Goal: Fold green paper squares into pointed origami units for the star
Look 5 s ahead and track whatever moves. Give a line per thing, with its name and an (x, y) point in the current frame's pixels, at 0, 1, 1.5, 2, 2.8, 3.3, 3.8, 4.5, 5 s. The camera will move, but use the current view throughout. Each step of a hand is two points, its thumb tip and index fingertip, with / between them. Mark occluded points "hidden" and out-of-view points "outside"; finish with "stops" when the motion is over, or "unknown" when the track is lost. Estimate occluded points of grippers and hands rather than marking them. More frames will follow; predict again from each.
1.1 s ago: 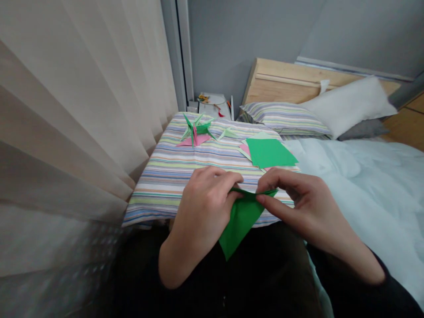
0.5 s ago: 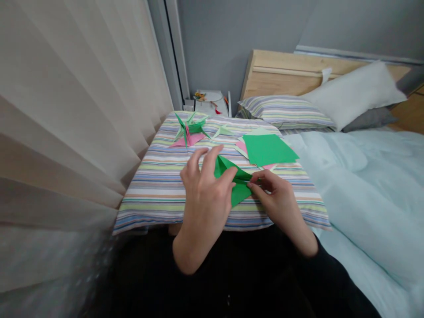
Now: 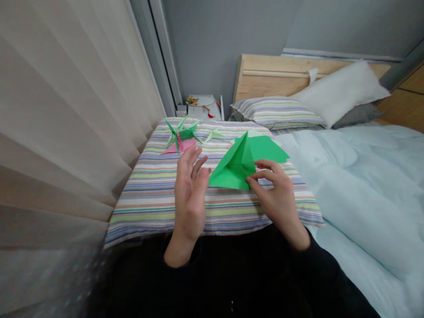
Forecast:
creased green origami paper: (237, 168) (248, 193) (233, 185) (239, 192) (250, 195) stops
left hand: (204, 168)/(199, 145) (220, 183)/(224, 192) (221, 183)/(224, 194) (230, 190)/(231, 172) (231, 190)/(232, 192) (230, 192)/(232, 193) (231, 193)/(235, 192) (225, 191)/(232, 197) (231, 194)/(235, 199)
right hand: (250, 176)/(248, 181) (249, 188)/(252, 199) (236, 195)/(239, 205) (245, 186)/(247, 193) (243, 187)/(246, 194) (242, 189)/(247, 196) (240, 190)/(245, 199) (254, 187)/(259, 200) (238, 192)/(245, 201)

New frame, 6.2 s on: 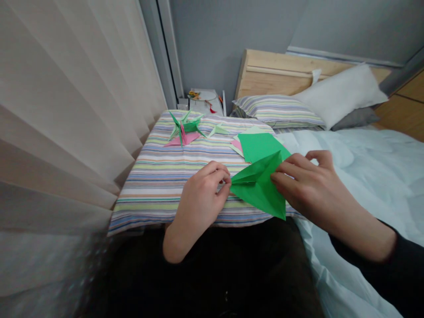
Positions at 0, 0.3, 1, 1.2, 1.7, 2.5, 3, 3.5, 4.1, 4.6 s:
creased green origami paper: (264, 183) (260, 189) (268, 199) (265, 194) (270, 245) (259, 224) (259, 226) (261, 239) (260, 230) (266, 240)
left hand: (226, 182)/(231, 189) (233, 184)/(239, 189) (252, 186)/(251, 175) (253, 186)/(257, 182) (268, 194)/(259, 208) (254, 186)/(257, 193) (256, 189)/(264, 196) (257, 190)/(262, 192) (254, 192)/(264, 198) (260, 198)/(269, 203)
right hand: (276, 178)/(277, 191) (260, 181)/(266, 192) (257, 185)/(257, 190) (256, 186)/(254, 195) (257, 185)/(256, 187) (266, 182)/(268, 182) (266, 188)/(268, 195) (266, 187)/(268, 193) (262, 189)/(267, 192) (261, 198)/(270, 201)

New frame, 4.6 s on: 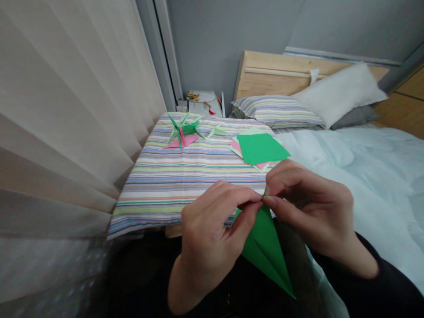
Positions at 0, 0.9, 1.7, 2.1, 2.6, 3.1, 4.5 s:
creased green origami paper: (264, 243) (257, 229) (259, 238) (257, 237) (267, 214) (265, 207) (245, 189)
left hand: (258, 200)/(268, 206) (254, 195)/(256, 194) (258, 198)/(261, 210) (256, 193)/(260, 203) (250, 190)/(252, 201) (244, 187)/(254, 186) (244, 177)/(236, 175)
right hand: (260, 200)/(268, 204) (258, 191)/(259, 196) (268, 176)/(272, 187) (255, 185)/(262, 194) (273, 167)/(275, 172) (261, 181)/(266, 189) (257, 184)/(256, 189)

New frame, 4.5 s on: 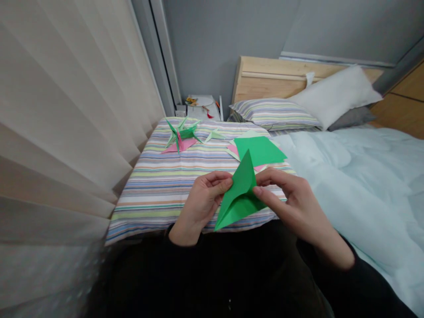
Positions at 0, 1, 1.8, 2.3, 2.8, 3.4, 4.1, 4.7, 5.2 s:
creased green origami paper: (241, 193) (241, 180) (249, 192) (246, 174) (244, 200) (238, 179) (234, 176) (242, 172) (243, 176)
left hand: (239, 180)/(232, 179) (228, 171)/(232, 173) (235, 194)/(232, 165) (231, 187)/(219, 158) (235, 189)/(234, 167) (220, 169)/(210, 164) (214, 172)/(212, 167) (221, 180)/(213, 165) (219, 180)/(217, 180)
right hand: (252, 187)/(251, 192) (260, 171)/(266, 182) (259, 175)/(260, 166) (267, 174)/(273, 163) (261, 182)/(251, 177) (262, 178)/(265, 167) (258, 184)/(258, 169) (263, 183)/(269, 168) (269, 176)/(270, 167)

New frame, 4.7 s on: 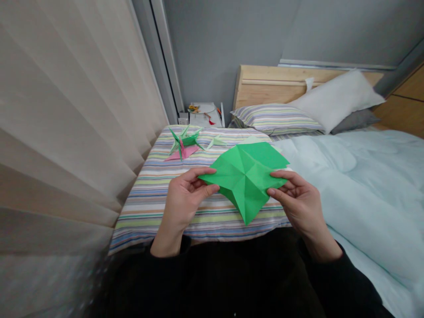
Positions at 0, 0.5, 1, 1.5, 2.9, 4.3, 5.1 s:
creased green origami paper: (244, 179) (245, 184) (248, 189) (247, 189) (246, 181) (253, 181) (252, 186)
left hand: (223, 188)/(215, 173) (221, 188)/(219, 189) (228, 200)/(222, 192) (227, 193)/(222, 179) (219, 180)/(206, 159) (221, 184)/(210, 169) (223, 177)/(214, 160)
right hand: (265, 191)/(271, 176) (271, 184)/(271, 174) (274, 188)/(279, 181) (270, 197)/(275, 175) (276, 189)/(282, 170) (271, 187)/(281, 185) (280, 175)/(292, 173)

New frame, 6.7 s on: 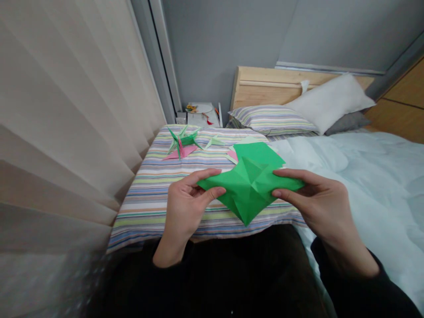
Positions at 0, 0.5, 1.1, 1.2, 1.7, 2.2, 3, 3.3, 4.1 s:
creased green origami paper: (250, 187) (251, 189) (255, 207) (257, 209) (258, 207) (263, 207) (252, 205) (242, 208) (258, 209)
left hand: (229, 187)/(221, 173) (230, 193)/(223, 174) (229, 204)/(226, 184) (235, 207)/(231, 186) (234, 198)/(230, 197) (247, 211)/(240, 183) (225, 185)/(226, 191) (235, 191)/(240, 195) (243, 204)/(250, 195)
right hand: (269, 190)/(273, 175) (278, 183)/(283, 184) (275, 184)/(279, 187) (274, 184)/(278, 187) (278, 191)/(283, 196) (280, 180)/(281, 184) (275, 187)/(275, 180) (242, 215)/(236, 200) (249, 209)/(251, 198)

